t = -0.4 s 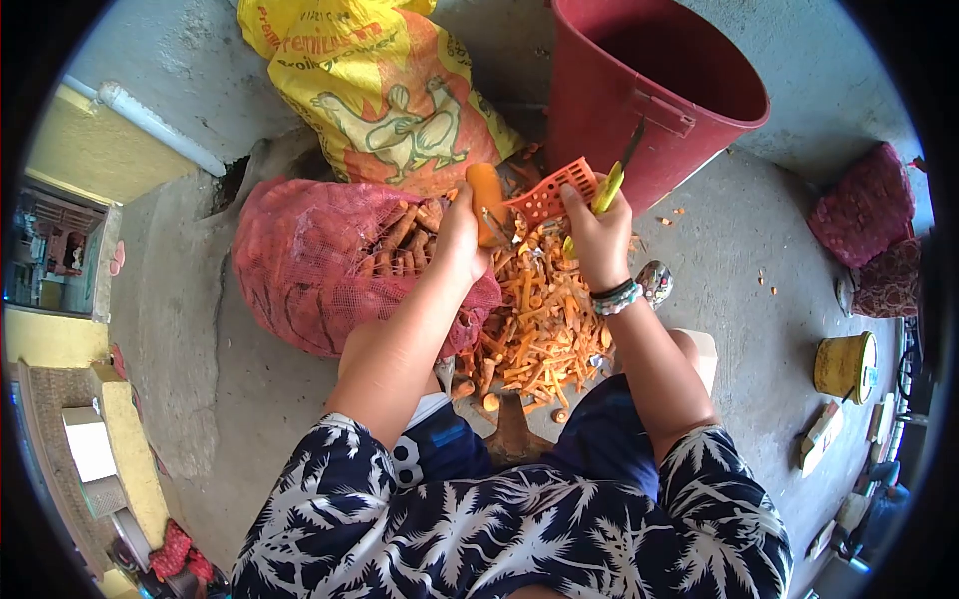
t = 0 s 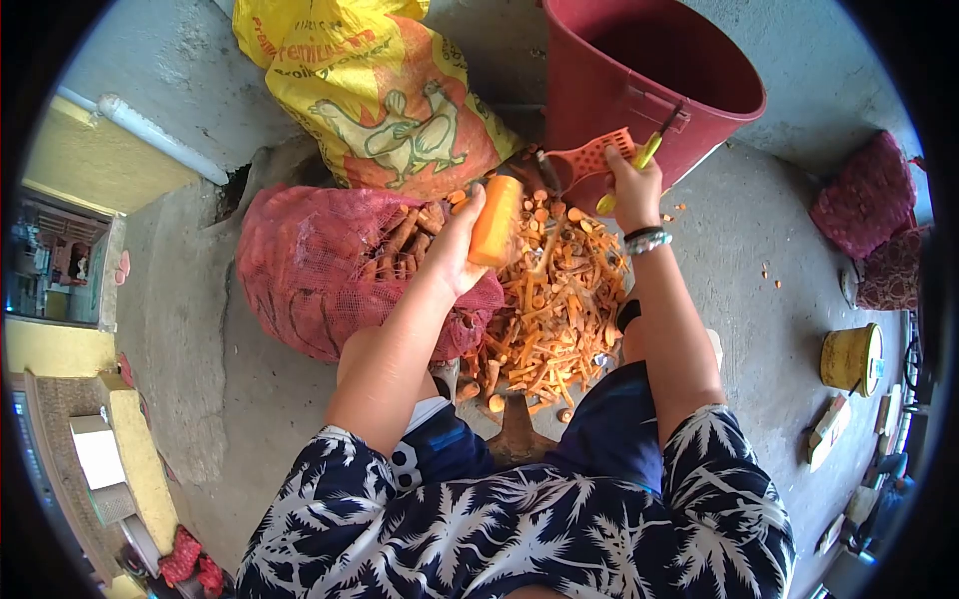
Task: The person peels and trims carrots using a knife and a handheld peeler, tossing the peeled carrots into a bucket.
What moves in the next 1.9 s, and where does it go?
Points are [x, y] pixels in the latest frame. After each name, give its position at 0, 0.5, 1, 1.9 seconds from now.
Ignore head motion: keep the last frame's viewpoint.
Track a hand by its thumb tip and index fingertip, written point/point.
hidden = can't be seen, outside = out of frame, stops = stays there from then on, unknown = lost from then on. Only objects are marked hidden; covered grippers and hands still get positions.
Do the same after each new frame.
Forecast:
orange carrot: [496, 222] [510, 241] [506, 226] [489, 206]
orange perforated handheld peeler: [587, 159] [598, 155] [563, 172] [564, 174]
yellow-handled knife: [647, 151] [652, 148] [615, 153] [633, 164]
left hand: [478, 189]/[508, 201] [496, 203]/[521, 216] [492, 186]/[519, 197] [470, 183]/[493, 190]
right hand: [608, 148]/[613, 147] [617, 135]/[622, 136] [576, 157]/[582, 153] [586, 166]/[589, 162]

